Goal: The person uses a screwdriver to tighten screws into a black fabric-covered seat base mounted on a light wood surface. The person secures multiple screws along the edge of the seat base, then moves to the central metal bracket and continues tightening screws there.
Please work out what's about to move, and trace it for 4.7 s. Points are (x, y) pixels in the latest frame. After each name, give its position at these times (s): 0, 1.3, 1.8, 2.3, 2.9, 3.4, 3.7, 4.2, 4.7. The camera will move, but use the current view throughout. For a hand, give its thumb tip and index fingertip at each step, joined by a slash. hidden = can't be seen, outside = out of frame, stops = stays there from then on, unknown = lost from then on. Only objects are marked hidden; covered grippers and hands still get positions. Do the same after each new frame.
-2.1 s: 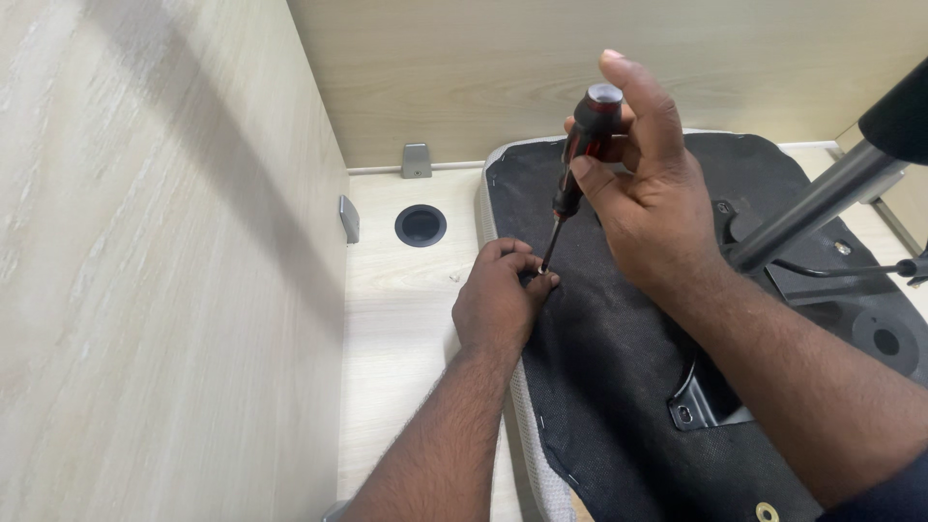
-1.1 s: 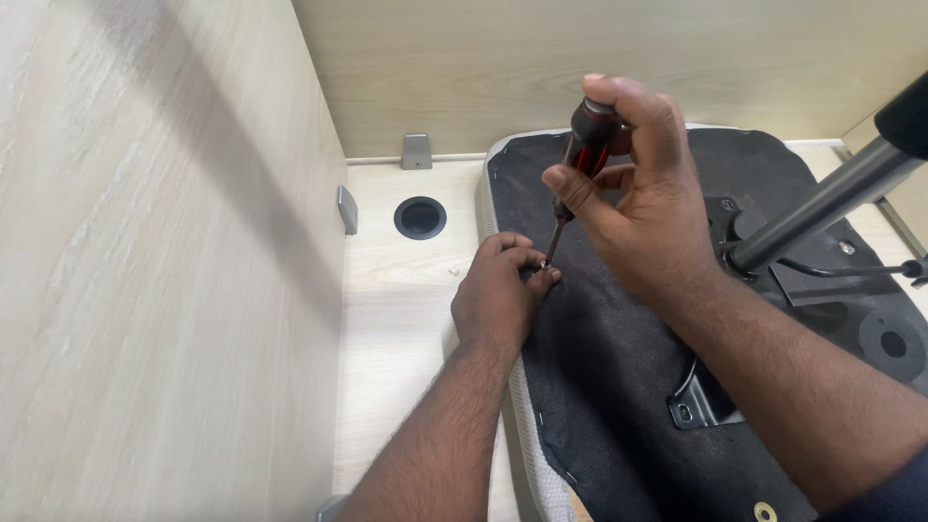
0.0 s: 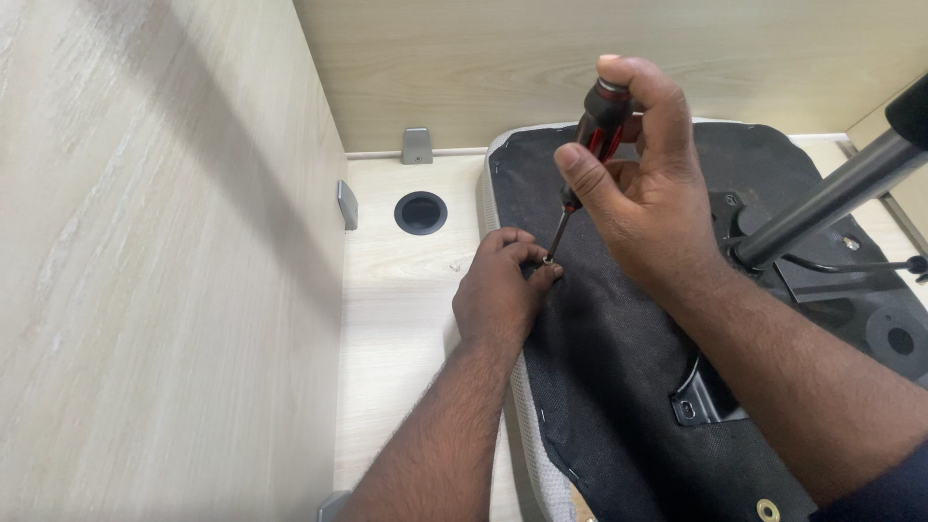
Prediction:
right hand: (579, 153)/(613, 72) (572, 140)/(593, 60) (565, 148)/(600, 60) (559, 166)/(589, 62) (585, 179)/(594, 92) (580, 174)/(611, 96) (571, 173)/(614, 80) (589, 152)/(616, 77) (574, 140)/(615, 70)

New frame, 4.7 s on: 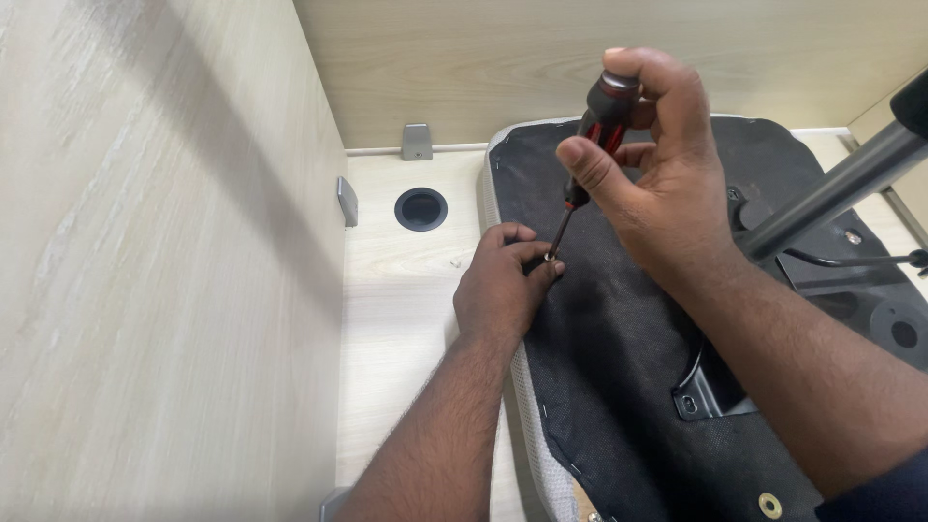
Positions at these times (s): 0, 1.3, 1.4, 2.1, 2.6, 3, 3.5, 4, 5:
right hand: (576, 138)/(618, 66) (603, 136)/(630, 58) (623, 139)/(640, 51) (600, 148)/(627, 68) (595, 144)/(630, 65) (598, 154)/(635, 60) (626, 134)/(644, 59) (624, 138)/(646, 63) (571, 144)/(604, 66)

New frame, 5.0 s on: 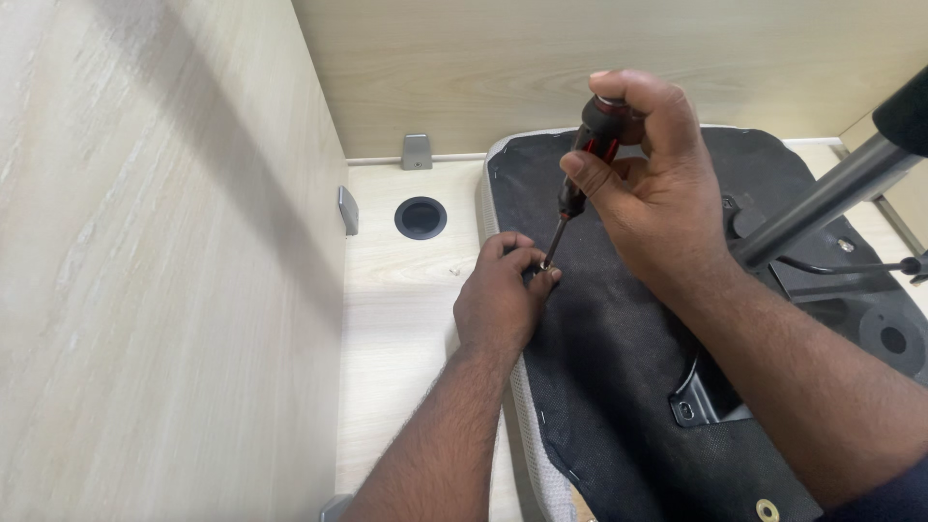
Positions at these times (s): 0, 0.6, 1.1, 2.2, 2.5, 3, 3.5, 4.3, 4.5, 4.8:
right hand: (565, 156)/(596, 82) (605, 152)/(602, 78) (596, 153)/(617, 69) (570, 172)/(590, 97) (603, 175)/(616, 102) (615, 162)/(632, 87) (597, 156)/(621, 97) (580, 175)/(593, 99) (590, 175)/(614, 100) (575, 176)/(601, 106)

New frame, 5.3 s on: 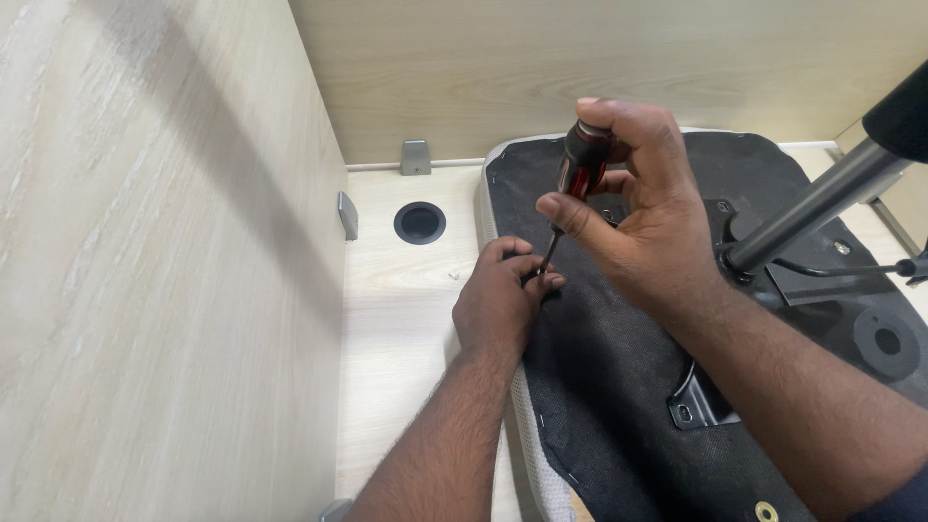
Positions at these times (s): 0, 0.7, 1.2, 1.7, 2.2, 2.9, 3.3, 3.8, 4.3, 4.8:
right hand: (552, 198)/(583, 112) (560, 195)/(595, 105) (583, 178)/(603, 97) (557, 187)/(583, 113) (585, 181)/(614, 98) (560, 187)/(596, 109) (586, 178)/(608, 98) (580, 171)/(607, 105) (581, 173)/(615, 103) (573, 173)/(611, 111)

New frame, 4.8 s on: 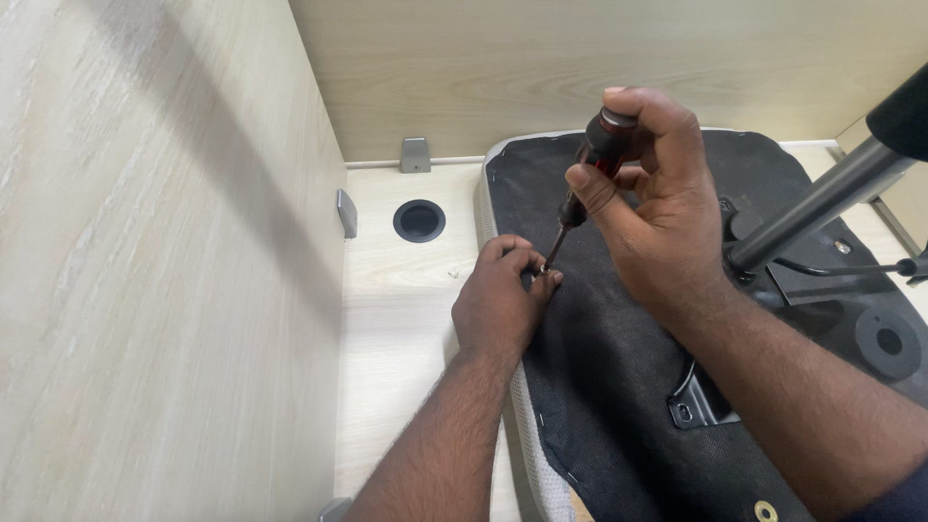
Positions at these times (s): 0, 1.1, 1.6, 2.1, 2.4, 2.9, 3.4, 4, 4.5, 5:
right hand: (574, 170)/(614, 107) (591, 165)/(615, 107) (570, 175)/(600, 100) (563, 180)/(602, 95) (569, 176)/(585, 89) (549, 186)/(574, 104) (575, 174)/(580, 97) (580, 169)/(584, 98) (565, 174)/(571, 105) (562, 179)/(580, 109)

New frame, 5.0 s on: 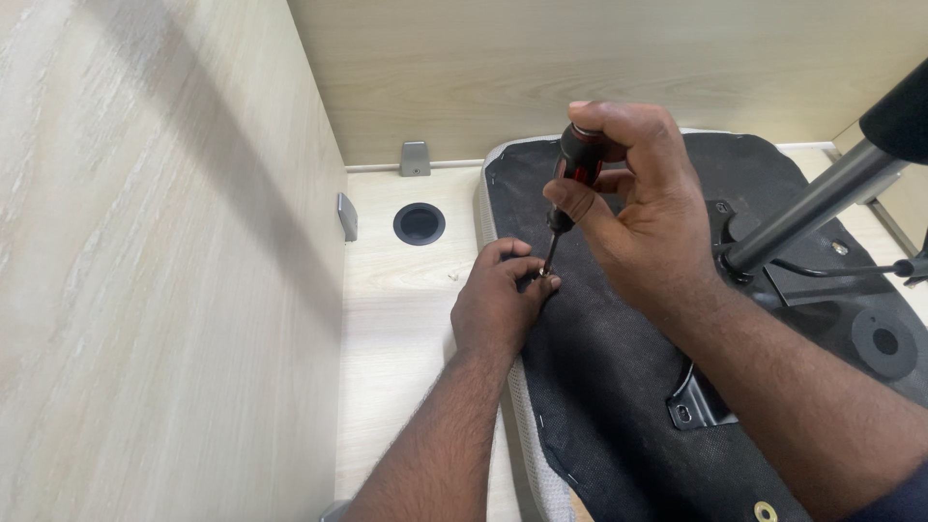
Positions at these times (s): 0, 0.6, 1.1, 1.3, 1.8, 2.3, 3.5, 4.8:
right hand: (557, 183)/(574, 114) (551, 192)/(577, 120) (566, 177)/(590, 113) (565, 177)/(589, 113) (549, 193)/(580, 114) (542, 194)/(573, 113) (584, 184)/(603, 116) (571, 188)/(604, 119)

